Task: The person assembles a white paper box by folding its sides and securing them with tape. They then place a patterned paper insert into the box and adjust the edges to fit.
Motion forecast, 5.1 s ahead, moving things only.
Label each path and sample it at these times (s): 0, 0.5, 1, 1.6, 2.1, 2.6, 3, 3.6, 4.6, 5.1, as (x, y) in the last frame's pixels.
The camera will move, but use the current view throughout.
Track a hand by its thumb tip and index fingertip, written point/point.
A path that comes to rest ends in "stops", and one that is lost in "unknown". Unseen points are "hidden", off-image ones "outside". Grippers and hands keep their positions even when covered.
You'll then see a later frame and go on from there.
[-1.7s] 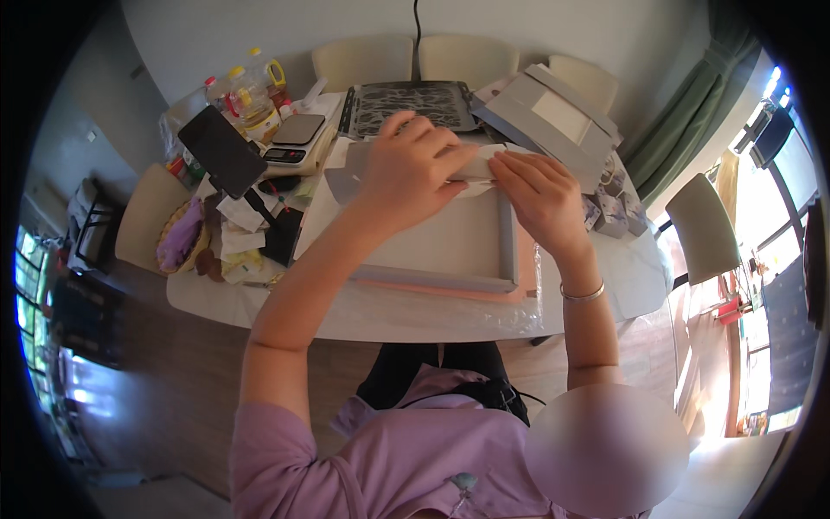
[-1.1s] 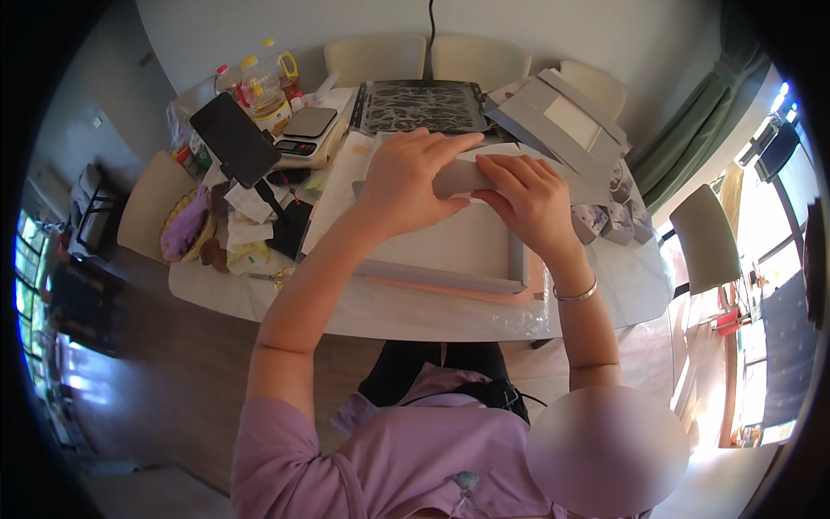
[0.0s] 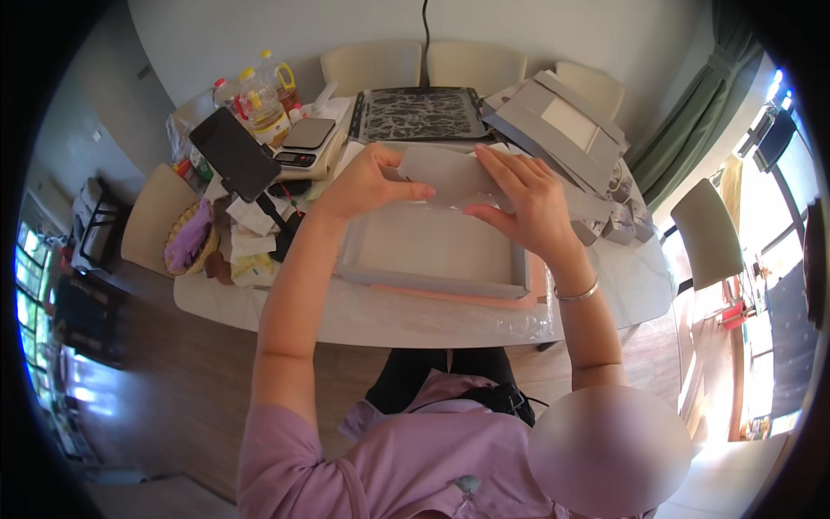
gray and white die-cut paper insert: (449, 176) (452, 179) (441, 190) (440, 192) (448, 184) (447, 176) (460, 189) (467, 230) (464, 196) (458, 213)
left hand: (430, 195)/(431, 180) (434, 199)/(439, 179) (409, 223)/(453, 183) (411, 213)/(458, 165) (421, 217)/(447, 164) (423, 196)/(433, 182) (412, 204)/(425, 189) (471, 307)/(483, 297) (521, 143)/(517, 150) (512, 167)/(513, 170)
right hand: (469, 206)/(482, 150) (461, 211)/(479, 162) (466, 217)/(473, 173) (458, 215)/(462, 165) (464, 204)/(471, 176) (454, 203)/(459, 188) (505, 213)/(499, 199) (532, 321)/(537, 303) (531, 172)/(536, 153) (520, 188)/(529, 159)

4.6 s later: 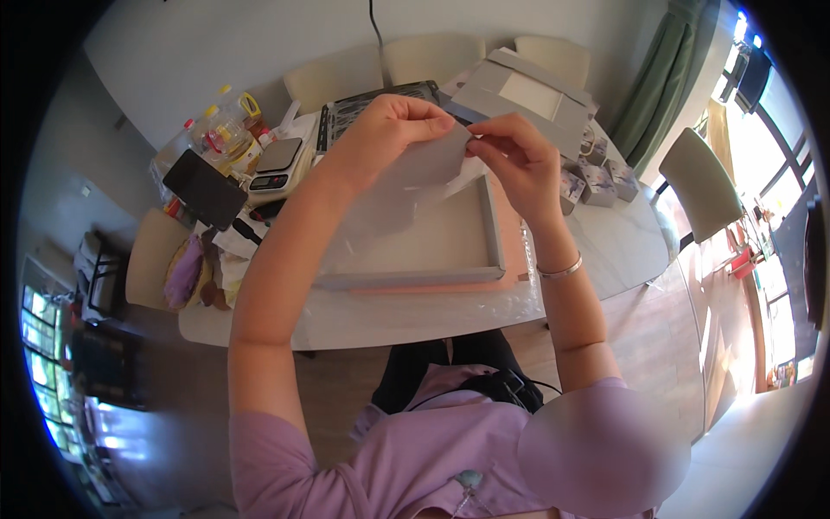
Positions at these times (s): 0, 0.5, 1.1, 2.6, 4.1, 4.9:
gray and white die-cut paper insert: (409, 188) (406, 205) (399, 219) (406, 214) (405, 211) (402, 202)
left hand: (453, 124)/(455, 131) (449, 149)/(454, 152) (456, 184)/(471, 164) (449, 169)/(458, 171) (423, 182)/(433, 177) (424, 163)/(430, 172)
right hand: (471, 150)/(471, 130) (465, 168)/(465, 138) (470, 199)/(455, 168) (475, 181)/(461, 180) (454, 191)/(446, 168) (448, 181)/(450, 159)

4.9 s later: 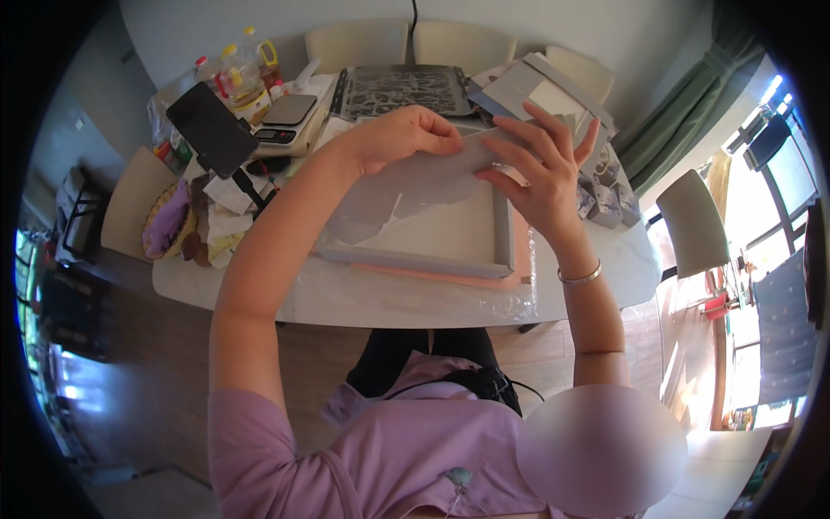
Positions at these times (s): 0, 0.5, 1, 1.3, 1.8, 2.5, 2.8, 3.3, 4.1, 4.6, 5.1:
gray and white die-cut paper insert: (431, 182) (436, 171) (444, 177) (442, 182) (438, 175) (432, 173) (438, 166) (468, 153) (451, 192) (456, 174) (457, 178)
left hand: (463, 147)/(465, 158) (448, 164)/(448, 168) (439, 177)/(437, 180) (449, 172)/(445, 177) (445, 153)/(447, 169) (432, 134)/(449, 134) (416, 169)/(423, 154) (482, 127)/(483, 132) (501, 162)/(507, 171) (470, 155)/(469, 162) (480, 157)/(478, 164)
right hand: (483, 171)/(492, 150) (504, 170)/(512, 164) (495, 183)/(497, 177) (475, 190)/(476, 176) (454, 190)/(463, 171) (457, 172)/(462, 169) (480, 155)/(490, 150) (522, 159)/(535, 137) (519, 182)/(523, 166) (528, 168)/(533, 154) (537, 175)/(537, 157)

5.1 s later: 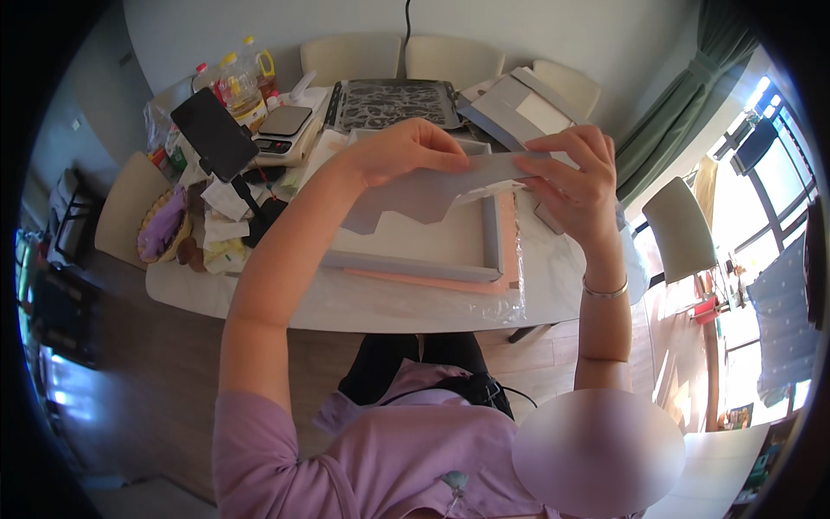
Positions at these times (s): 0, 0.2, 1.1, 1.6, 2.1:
left hand: (469, 166)/(466, 173) (468, 165)/(468, 172) (467, 165)/(464, 169) (459, 153)/(453, 160) (437, 161)/(443, 167)
right hand: (522, 182)/(522, 164) (496, 191)/(494, 171) (506, 169)/(514, 156) (455, 180)/(457, 176) (465, 176)/(477, 169)

